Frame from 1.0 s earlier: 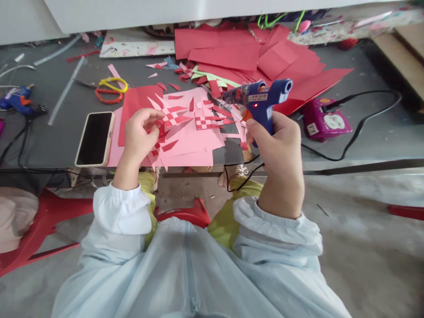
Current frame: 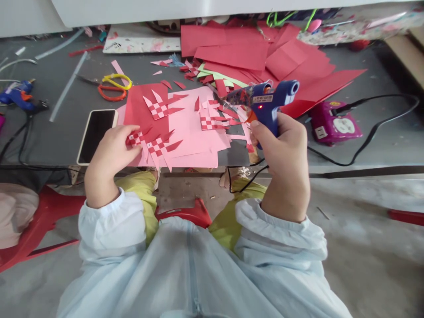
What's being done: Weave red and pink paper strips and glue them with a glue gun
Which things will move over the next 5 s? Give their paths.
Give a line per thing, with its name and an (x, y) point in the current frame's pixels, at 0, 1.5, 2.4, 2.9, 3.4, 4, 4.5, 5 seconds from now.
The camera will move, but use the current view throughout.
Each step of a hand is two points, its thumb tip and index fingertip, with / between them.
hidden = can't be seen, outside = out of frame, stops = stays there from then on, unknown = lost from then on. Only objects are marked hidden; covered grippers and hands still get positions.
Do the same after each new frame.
blue hot glue gun with white label: (264, 102) (270, 92) (258, 95) (259, 93) (266, 91) (288, 88) (332, 98) (296, 142)
red and pink woven paper piece with pointed ends: (157, 148) (161, 132) (157, 134) (159, 133) (162, 134) (164, 138) hidden hidden
small red and pink checkered paper piece: (136, 139) hidden hidden hidden hidden (144, 143) stops
left hand: (138, 146)/(140, 130) (141, 142)/(159, 127) (152, 154)/(158, 145) (154, 149)/(153, 139) (153, 144)/(155, 136) (147, 141)/(154, 133) (201, 121)/(208, 121) (195, 119)/(204, 122)
right hand: (253, 126)/(257, 136) (253, 120)/(258, 130) (246, 121)/(251, 131) (248, 120)/(252, 130) (248, 120)/(255, 129) (262, 112)/(269, 128) (331, 119)/(316, 140) (299, 159)/(297, 138)

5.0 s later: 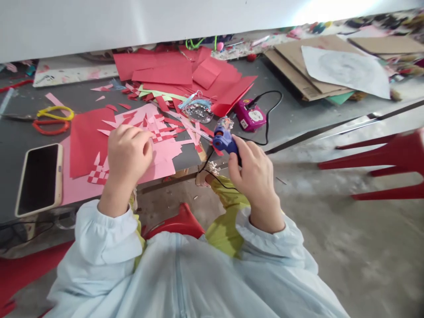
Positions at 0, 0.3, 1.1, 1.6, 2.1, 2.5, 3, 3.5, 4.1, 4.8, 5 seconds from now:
blue hot glue gun with white label: (225, 141) (220, 140) (219, 130) hidden hidden hidden (207, 144) stops
narrow red paper strip: hidden hidden hidden hidden hidden (175, 112) (160, 107) (153, 149) (141, 155) (138, 163) (136, 157)
left hand: (144, 140)/(155, 140) (139, 137)/(147, 134) (149, 139)/(154, 140) (139, 138)/(144, 137) (87, 129)/(99, 122) (84, 146)/(88, 141) (97, 166)/(98, 166) (103, 170)/(106, 169) (96, 162)/(106, 156) (130, 164)/(130, 168) (125, 157)/(125, 161)
right hand: (232, 154)/(227, 137) (225, 154)/(228, 138) (221, 140)/(228, 134) (182, 120)/(183, 124) (172, 123)/(171, 121) (178, 109)/(179, 111) (166, 112)/(160, 110) (156, 152)/(153, 153) (143, 160)/(140, 157) (141, 167)/(138, 164) (144, 161)/(143, 157)

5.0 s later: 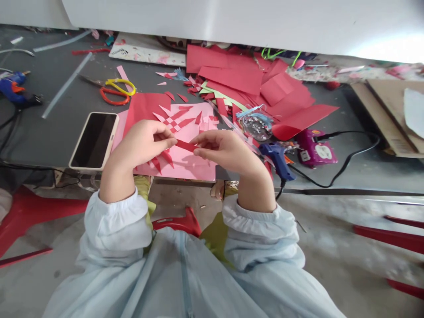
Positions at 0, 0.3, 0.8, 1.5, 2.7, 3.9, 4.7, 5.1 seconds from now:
narrow red paper strip: (185, 146) (191, 136) (198, 137) (195, 142) (195, 138) (192, 141) (174, 133) (186, 144)
left hand: (174, 142)/(173, 146) (178, 138)/(179, 136) (194, 128)/(190, 139) (192, 138)/(186, 143) (189, 141)/(182, 141) (192, 144)/(191, 148) (173, 134)/(180, 132) (182, 145)/(190, 125)
right hand: (193, 153)/(190, 148) (206, 142)/(201, 142) (219, 131)/(211, 141) (210, 139)/(204, 148) (221, 125)/(209, 129) (193, 142)/(198, 145) (207, 167)/(204, 167) (189, 144)/(186, 143)

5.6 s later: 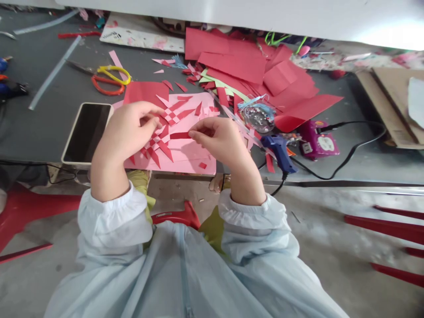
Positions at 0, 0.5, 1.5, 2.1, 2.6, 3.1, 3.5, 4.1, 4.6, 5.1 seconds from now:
blue hot glue gun with white label: (278, 148) (278, 148) (284, 140) (306, 133) (258, 105) (213, 104) (215, 106) (230, 103) (227, 121) (243, 122)
narrow red paper strip: (180, 135) (187, 140) (204, 121) (183, 111) (153, 109) (187, 139) (188, 140) (196, 136) (169, 118) (155, 125)
left hand: (158, 121)/(164, 117) (187, 143)/(180, 148) (204, 126)/(205, 137) (184, 118)/(194, 125) (153, 119)/(153, 123) (182, 142)/(183, 148) (184, 137)/(186, 145) (197, 134)/(199, 139) (170, 121)/(173, 127) (155, 125)/(157, 132)
right hand: (192, 134)/(191, 138) (223, 144)/(219, 143) (276, 149)/(286, 145) (295, 147)/(273, 160) (230, 128)/(241, 133) (187, 140)/(205, 126) (191, 139)/(204, 128) (199, 134)/(207, 120) (212, 147)/(222, 141) (225, 151)/(234, 144)

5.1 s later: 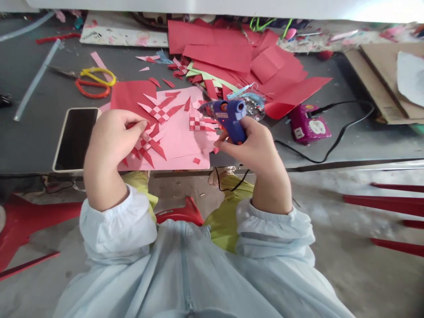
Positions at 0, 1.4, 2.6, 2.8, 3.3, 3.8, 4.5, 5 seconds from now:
blue hot glue gun with white label: (229, 115) (192, 137) (190, 140) (191, 140) (190, 140) (196, 135) (193, 118) (191, 116)
narrow red paper strip: (144, 126) (140, 155) (150, 167) (151, 168) (150, 167) (150, 159) (156, 157) (158, 153)
left hand: (144, 126)/(147, 133) (133, 156)/(137, 159) (138, 167)/(142, 170) (137, 168)/(141, 170) (135, 169)/(141, 171) (139, 159)/(144, 162) (144, 158)/(148, 161) (142, 157)/(148, 155)
right hand: (216, 145)/(224, 137) (192, 144)/(197, 165) (189, 147)/(200, 170) (188, 148)/(201, 171) (189, 148)/(200, 169) (195, 144)/(202, 167) (170, 153)/(177, 138) (164, 150)/(172, 138)

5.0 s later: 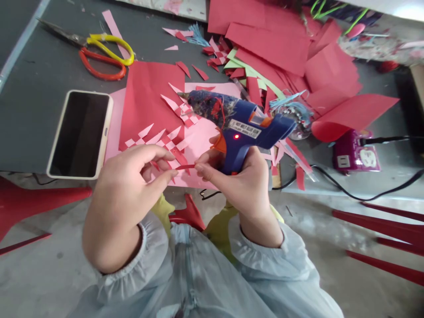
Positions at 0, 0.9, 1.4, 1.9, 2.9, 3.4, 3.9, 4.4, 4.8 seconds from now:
blue hot glue gun with white label: (240, 127) (207, 125) (204, 126) (200, 127) stops
narrow red paper strip: (185, 167) (180, 151) stops
left hand: (165, 169)/(171, 167) (158, 172)/(172, 157) (162, 169)/(171, 158) (163, 171)/(173, 158) (165, 168)/(173, 158) (164, 169)/(172, 155) (165, 168)/(175, 154) (146, 163)/(160, 158) (158, 174)/(171, 184)
right hand: (194, 164)/(205, 149) (189, 152)/(196, 148) (187, 153)/(195, 147) (187, 153)/(193, 141) (187, 153)/(193, 142) (188, 152)/(192, 141) stops

